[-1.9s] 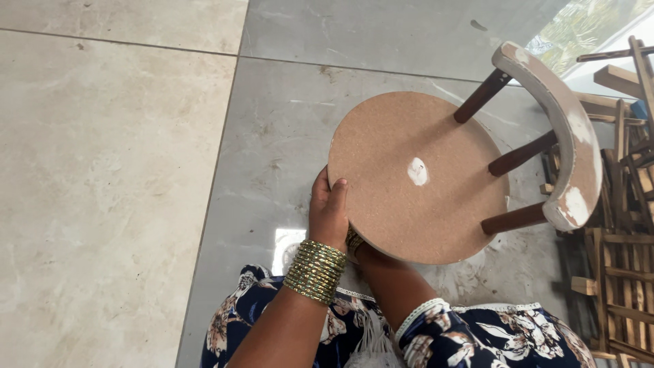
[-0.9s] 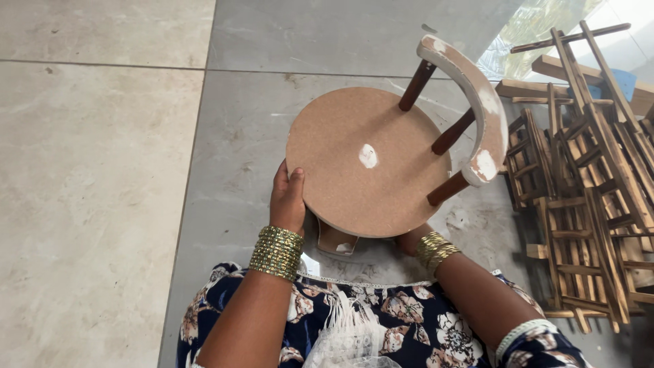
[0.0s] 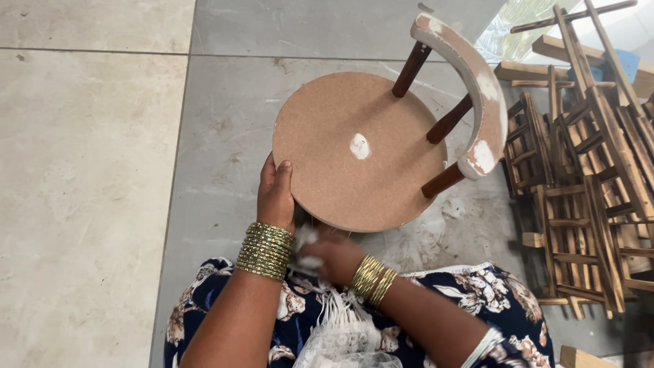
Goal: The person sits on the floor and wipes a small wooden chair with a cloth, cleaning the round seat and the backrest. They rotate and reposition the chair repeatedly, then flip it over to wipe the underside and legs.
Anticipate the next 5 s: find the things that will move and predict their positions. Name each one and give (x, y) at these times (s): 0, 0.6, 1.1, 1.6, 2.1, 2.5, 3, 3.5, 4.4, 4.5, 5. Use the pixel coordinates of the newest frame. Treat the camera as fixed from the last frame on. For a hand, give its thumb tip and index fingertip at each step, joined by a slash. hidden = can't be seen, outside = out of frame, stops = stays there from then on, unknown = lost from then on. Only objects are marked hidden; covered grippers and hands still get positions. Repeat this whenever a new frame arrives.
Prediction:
small round wooden chair: (361, 149) (362, 149) (360, 149) (356, 151) (368, 155) (375, 147) (370, 149) (362, 151) stops
grey wiping cloth: (306, 250) (305, 239) hidden hidden hidden (370, 238) (372, 242) (374, 246) (366, 255) (365, 257) (360, 262)
left hand: (287, 163)/(285, 146) (289, 163)/(287, 145) (283, 162)/(285, 148) (355, 212)/(341, 187) (360, 207)/(327, 192) (308, 171)/(319, 161) (356, 188)/(351, 176) (374, 225)/(370, 209) (373, 217)/(365, 193) (374, 215)/(367, 190) (357, 202)/(348, 190)
right hand: (317, 267)/(306, 253) (314, 257)/(308, 249) (379, 206)/(373, 190) (393, 171)/(370, 163) (418, 163)/(387, 156) (390, 193)/(373, 188) (394, 188)/(400, 168) (383, 259)/(368, 238) (404, 213)/(397, 205) (400, 203)/(394, 193) (371, 261)/(356, 249)

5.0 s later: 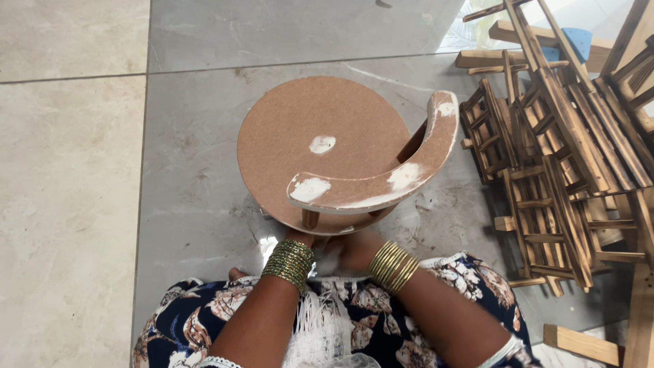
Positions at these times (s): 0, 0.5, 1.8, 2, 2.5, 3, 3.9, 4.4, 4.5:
grey wiping cloth: (329, 262) hidden hidden (298, 235) (404, 217) (358, 254) (339, 242) hidden hidden
left hand: (323, 202)/(316, 191) (330, 198)/(307, 183) (266, 180)/(250, 188) (254, 182)/(281, 172) (262, 180)/(282, 168) (275, 182)/(285, 171) (335, 237)/(339, 210) (349, 210)/(334, 182) (351, 212)/(337, 182)
right hand: (339, 259)/(325, 249) (338, 212)/(329, 197) (265, 213)/(261, 201) (297, 245)/(288, 233) (355, 213)/(346, 202) (338, 235)/(336, 224) (342, 243)/(338, 212) (333, 219)/(332, 188) (340, 203)/(342, 176)

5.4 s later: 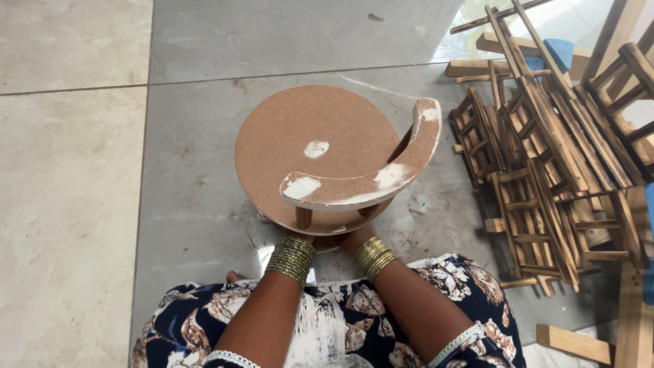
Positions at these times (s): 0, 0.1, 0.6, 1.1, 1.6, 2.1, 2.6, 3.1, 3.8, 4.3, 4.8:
grey wiping cloth: hidden hidden (329, 243) (324, 238) (319, 234) (373, 181) (314, 230) hidden hidden hidden hidden
right hand: (323, 217)/(324, 197) (341, 194)/(346, 180) (326, 240)/(324, 227) (339, 196)/(342, 191) (317, 234)/(312, 209) (353, 195)/(361, 174) (312, 237)/(301, 209) (304, 231)/(301, 212) (304, 219)/(300, 199) (334, 188)/(338, 175) (337, 183)/(339, 170)

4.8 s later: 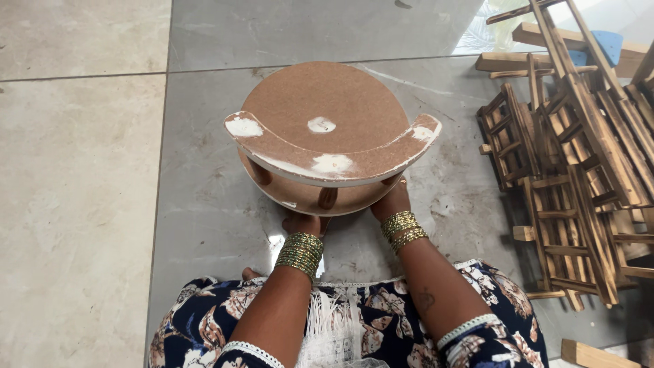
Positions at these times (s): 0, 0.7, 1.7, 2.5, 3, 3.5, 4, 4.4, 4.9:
small round wooden chair: (323, 136) (325, 136) (327, 135) (341, 156) (343, 155) (345, 159) (342, 158) (342, 158) (333, 157)
grey wiping cloth: hidden hidden hidden hidden hidden (350, 260) (387, 210) (376, 180) (339, 85)
left hand: (313, 196)/(304, 187) (311, 196)/(301, 187) (317, 193)/(306, 188) (303, 175)/(288, 167) (290, 167)/(278, 153) (254, 203)/(286, 186) (289, 197)/(281, 179) (292, 200)/(283, 178) (297, 200)/(282, 180)
right hand: (360, 185)/(362, 171) (358, 192)/(357, 188) (333, 174)/(332, 160) (351, 192)/(353, 167) (336, 223)/(339, 200) (364, 262)/(356, 258) (369, 253)/(362, 221) (358, 213)/(354, 198) (320, 106)/(317, 87)

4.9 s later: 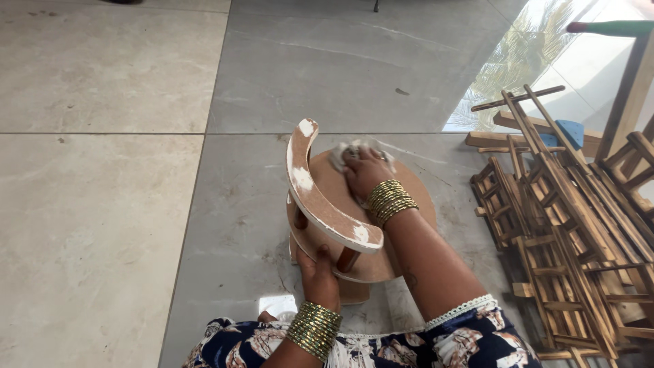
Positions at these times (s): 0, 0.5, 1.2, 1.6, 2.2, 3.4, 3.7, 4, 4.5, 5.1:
grey wiping cloth: (360, 155) (350, 146) (410, 254) (401, 269) (436, 261) (442, 268) (465, 262) (442, 267) (428, 239) (321, 194)
left hand: (323, 247)/(309, 230) (323, 246)/(311, 229) (325, 246)/(313, 231) (321, 232)/(324, 227) (367, 261)/(376, 262) (318, 244)/(312, 228) (318, 245)/(311, 229) (318, 245)/(311, 229) (318, 243)/(314, 229) (318, 249)/(333, 229)
right hand: (344, 171)/(341, 156) (344, 157)/(342, 143) (408, 282)/(402, 264) (394, 299)/(392, 280) (432, 258)/(434, 244) (410, 287)/(410, 277) (438, 286)/(446, 261) (415, 284)/(416, 265) (404, 288)/(403, 255) (268, 214)/(270, 202)

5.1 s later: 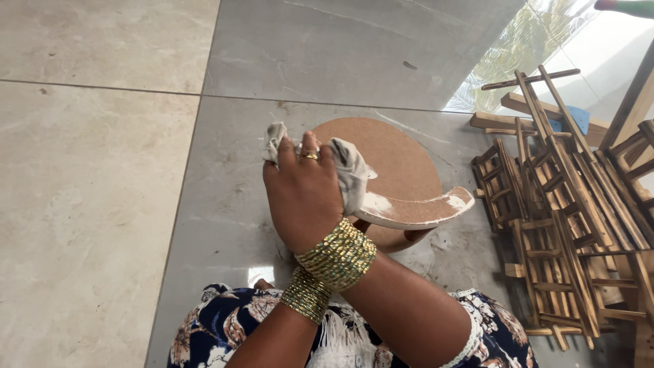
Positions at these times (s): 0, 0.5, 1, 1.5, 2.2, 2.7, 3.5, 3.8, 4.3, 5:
grey wiping cloth: (332, 164) (302, 200) (336, 235) (437, 250) (389, 288) (409, 265) (404, 257) (368, 274) (384, 269) (401, 221)
left hand: (321, 219)/(337, 201) (273, 212)/(302, 196) (302, 202)/(316, 199) (302, 210)/(309, 198) (332, 234)/(332, 226) (291, 155)/(297, 157) (333, 233)/(310, 206) (302, 184)/(293, 171) (326, 205)/(298, 177) (313, 187)/(289, 171)
right hand: (278, 181)/(280, 168) (285, 231)/(276, 217) (350, 288)/(328, 274) (441, 246)/(442, 232) (412, 251)/(400, 251) (432, 231)/(424, 231) (420, 219)/(414, 213) (389, 240)/(380, 228) (406, 229)/(397, 226) (405, 231)/(410, 195)

